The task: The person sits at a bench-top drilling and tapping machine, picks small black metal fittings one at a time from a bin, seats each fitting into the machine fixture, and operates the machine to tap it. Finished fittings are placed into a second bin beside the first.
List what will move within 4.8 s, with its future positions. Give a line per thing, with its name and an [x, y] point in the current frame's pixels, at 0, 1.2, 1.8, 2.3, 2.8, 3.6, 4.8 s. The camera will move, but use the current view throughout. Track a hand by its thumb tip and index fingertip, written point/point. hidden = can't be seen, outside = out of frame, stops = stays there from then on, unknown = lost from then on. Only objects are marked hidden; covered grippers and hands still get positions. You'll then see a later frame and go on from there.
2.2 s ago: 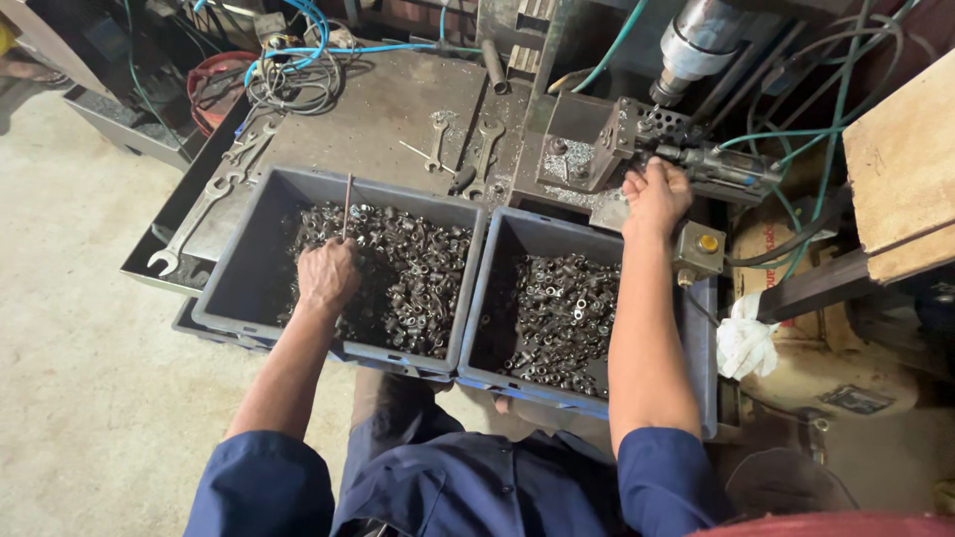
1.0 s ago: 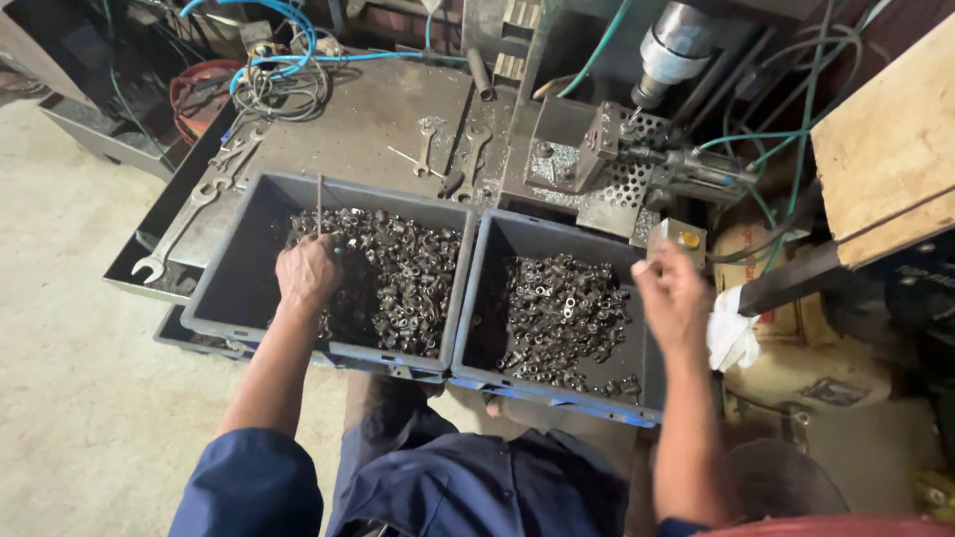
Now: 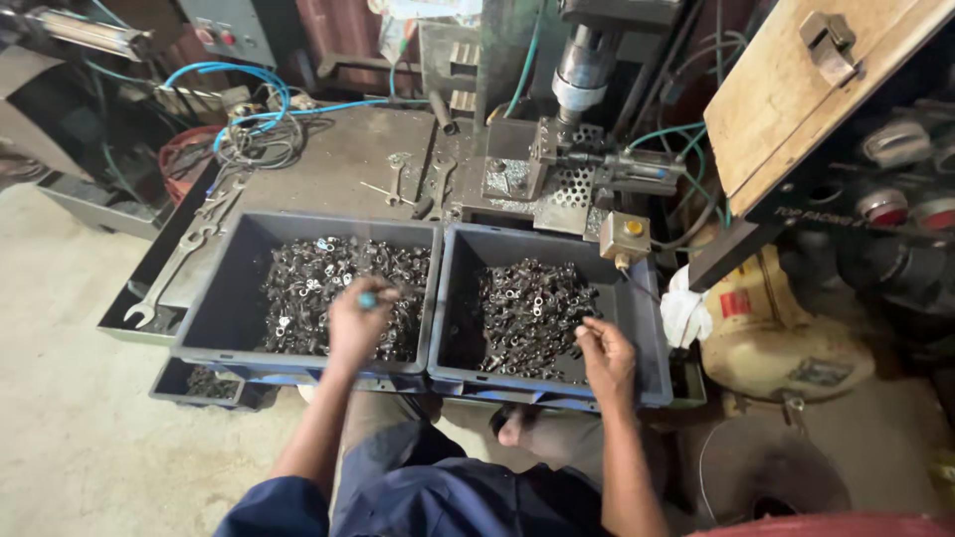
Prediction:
thin metal file with blue handle: [367, 277] [531, 321] [512, 320] [513, 326] [521, 329] [524, 331] [543, 161]
small black metal fitting: [400, 294] [562, 337] [582, 327] [581, 327] [582, 337] [607, 329] [576, 337]
left hand: [392, 292]/[387, 288] [555, 344]/[552, 344] [517, 365]/[518, 353] [516, 360]/[519, 349] [513, 371]/[526, 352] [517, 372]/[526, 353] [552, 163]/[548, 161]
right hand: [582, 332]/[584, 321] [571, 339]/[567, 332] [575, 339]/[578, 324] [575, 337]/[580, 321] [586, 343]/[588, 326] [600, 337]/[610, 322] [584, 345]/[587, 336]

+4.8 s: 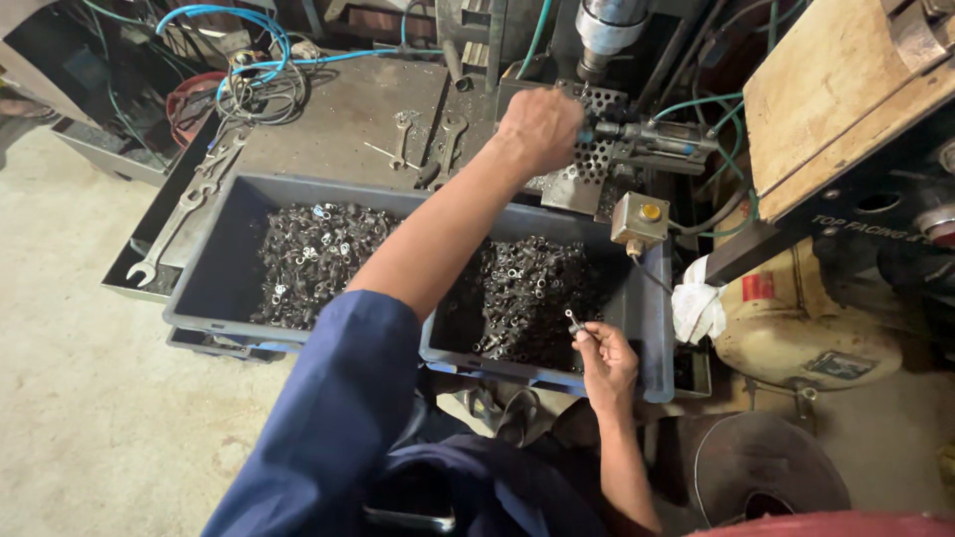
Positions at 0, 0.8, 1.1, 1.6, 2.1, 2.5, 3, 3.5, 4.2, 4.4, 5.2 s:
thin metal file with blue handle: [555, 127] [476, 270] [477, 272] [479, 268] [478, 264] [474, 268] [474, 296] [488, 303] stops
small black metal fitting: [575, 324] [584, 153] [581, 143] [582, 127] [591, 125] stops
left hand: [560, 136]/[556, 132] [459, 297]/[469, 276] [458, 297]/[465, 278] [455, 299]/[463, 276] [456, 299]/[464, 272] [458, 305]/[461, 279] [501, 351]/[495, 318] [480, 443]/[479, 434] [479, 412]/[475, 410] unknown
right hand: [581, 335]/[585, 325] [594, 133]/[599, 133] [589, 128]/[592, 128] [585, 116]/[587, 110] [636, 211]/[644, 196] [631, 240]/[662, 213] [768, 256]/[835, 235] [804, 169]/[848, 186] [816, 198]/[849, 196] [816, 192]/[853, 188] [759, 182]/[840, 169]

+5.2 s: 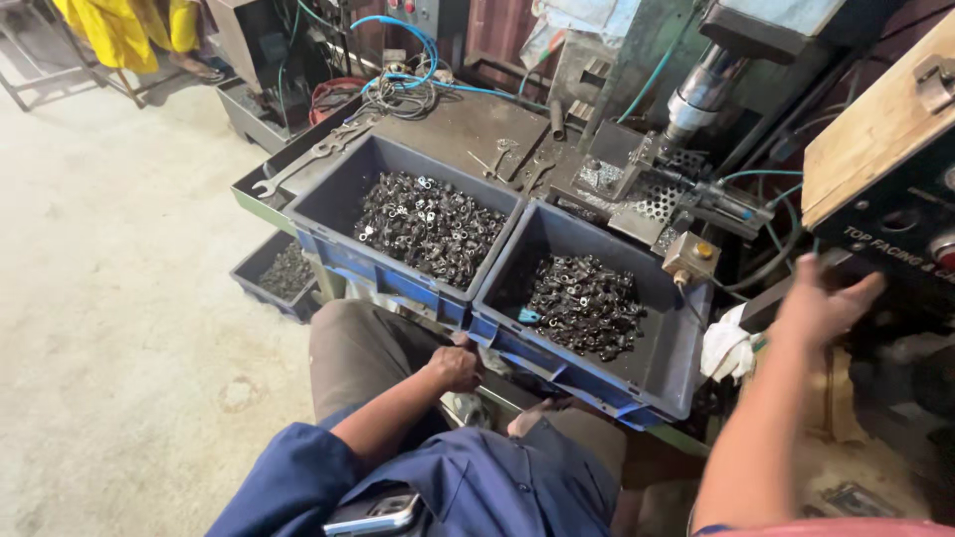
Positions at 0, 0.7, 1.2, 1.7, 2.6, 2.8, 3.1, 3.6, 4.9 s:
small black metal fitting: hidden hidden hidden hidden [510, 253] [579, 311] [607, 338] [625, 355] [691, 356]
left hand: [482, 380]/[472, 371] [497, 397]/[482, 390] [501, 435]/[488, 421] [442, 245]/[434, 245] [495, 250]/[488, 258] [570, 298]/[565, 313] [592, 321]/[581, 333] [517, 325]/[512, 327] [522, 322]/[522, 311]
right hand: [805, 255]/[881, 262] [600, 331]/[617, 336] [606, 334]/[620, 331] [620, 348]/[640, 334] [592, 348]/[605, 329] [579, 341]/[594, 318] [623, 349]/[621, 340] [669, 339]/[641, 331] [672, 360]/[686, 355]

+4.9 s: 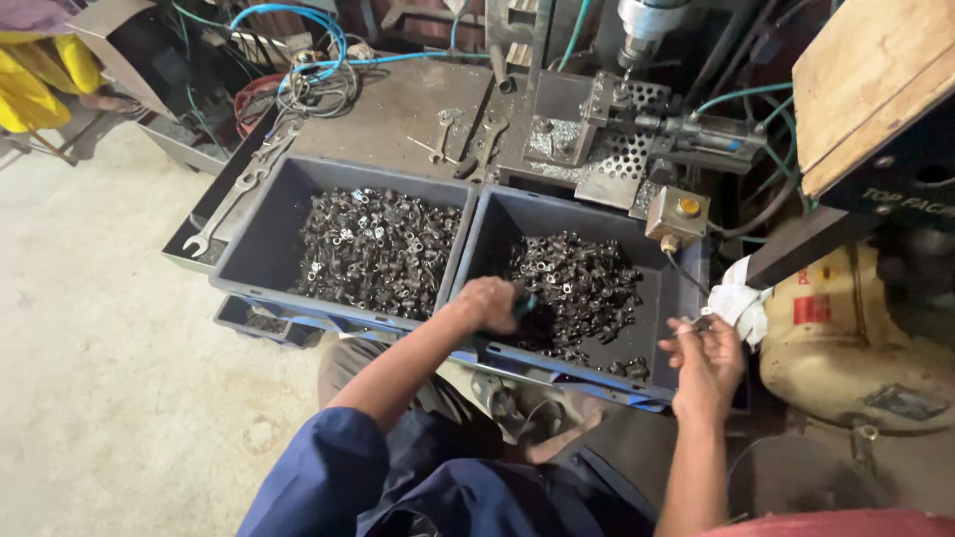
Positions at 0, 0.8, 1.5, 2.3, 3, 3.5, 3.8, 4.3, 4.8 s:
thin metal file with blue handle: [525, 295] [586, 112] [495, 212] [515, 231] [515, 234] [412, 180] [365, 186] [355, 192] [348, 191]
small black metal fitting: [700, 325] [686, 324] [672, 299] [627, 123] stops
left hand: [507, 321]/[506, 305] [595, 118]/[598, 107] [512, 231]/[509, 214] [506, 256]/[516, 233] [509, 253]/[517, 235] [440, 201]/[435, 185] [369, 216]/[369, 196] [362, 222]/[365, 216] [363, 222]/[361, 216]
right hand: [680, 328]/[694, 317] [687, 339]/[697, 331] [685, 311]/[689, 302] [637, 114]/[644, 114] [673, 219]/[692, 186] [610, 305]/[622, 287] [618, 327]/[630, 311] [548, 320]/[503, 301] [600, 331]/[601, 315]

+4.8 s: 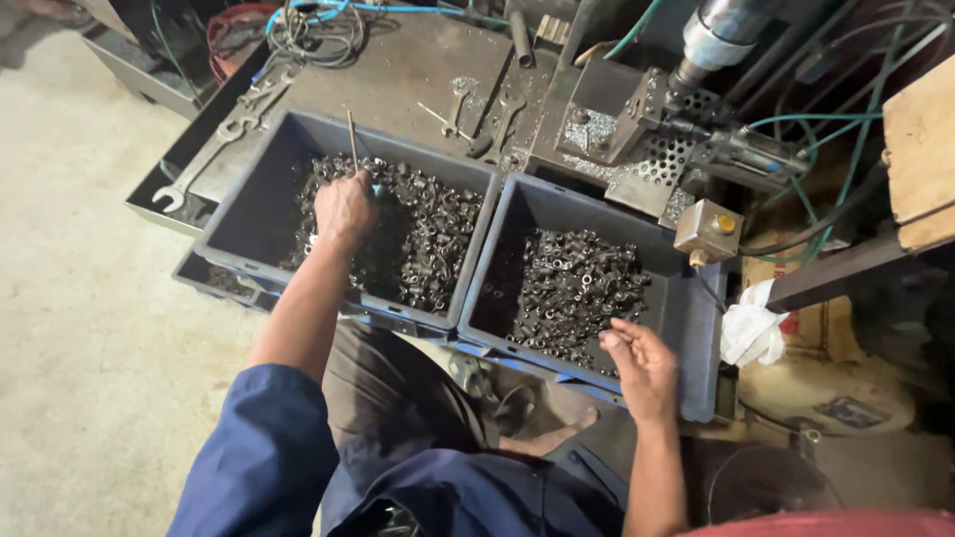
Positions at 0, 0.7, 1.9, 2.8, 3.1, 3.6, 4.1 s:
thin metal file with blue handle: [357, 160] [617, 284] [528, 278] [612, 130] [637, 124] [535, 223] [538, 226]
small black metal fitting: hidden [635, 325] [667, 270] [722, 339] [719, 336] [680, 246] [671, 129]
left hand: [369, 195]/[367, 188] [607, 332]/[617, 310] [505, 314]/[527, 268] [634, 146]/[636, 130] [639, 138]/[634, 130] [524, 239]/[533, 223] [524, 247]/[538, 228]
right hand: [613, 338]/[614, 322] [629, 328]/[626, 305] [657, 285]/[673, 263] [715, 349]/[725, 342] [708, 350]/[719, 342] [687, 260]/[688, 245] [682, 119]/[684, 119]

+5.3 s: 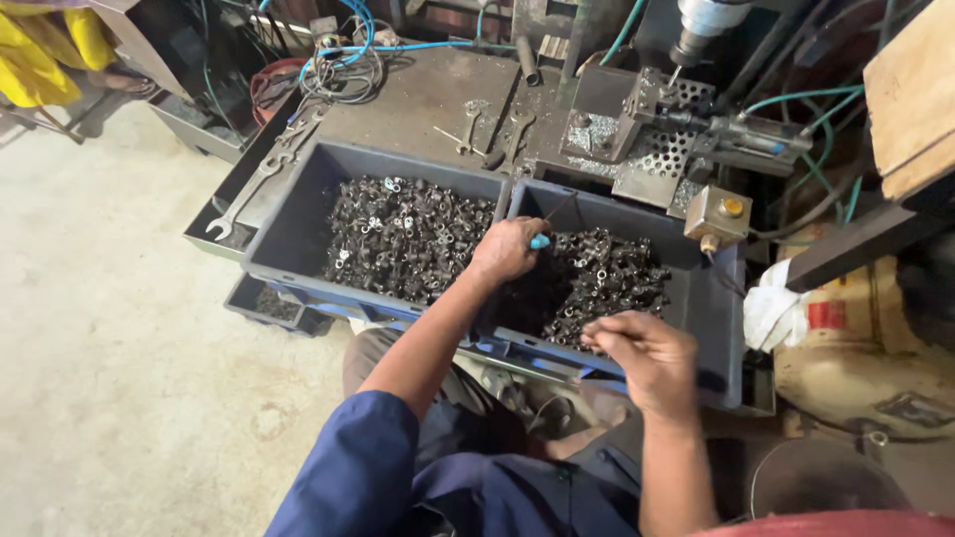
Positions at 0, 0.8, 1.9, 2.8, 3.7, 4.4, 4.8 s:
thin metal file with blue handle: [548, 224] [402, 189] [549, 302] [546, 263] [547, 267] [538, 265] [599, 129]
small black metal fitting: hidden hidden [589, 310] [622, 301] [530, 378] [616, 351] [675, 330]
left hand: [533, 246]/[545, 228] [401, 218]/[406, 218] [570, 290]/[572, 287] [548, 313]/[548, 296] [538, 318]/[547, 284] [541, 281]/[549, 258] [614, 145]/[626, 127]
right hand: [604, 339]/[605, 325] [658, 316]/[689, 295] [589, 328]/[604, 300] [625, 315]/[617, 292] [551, 444]/[524, 386] [613, 364]/[619, 337] [666, 340]/[677, 325]

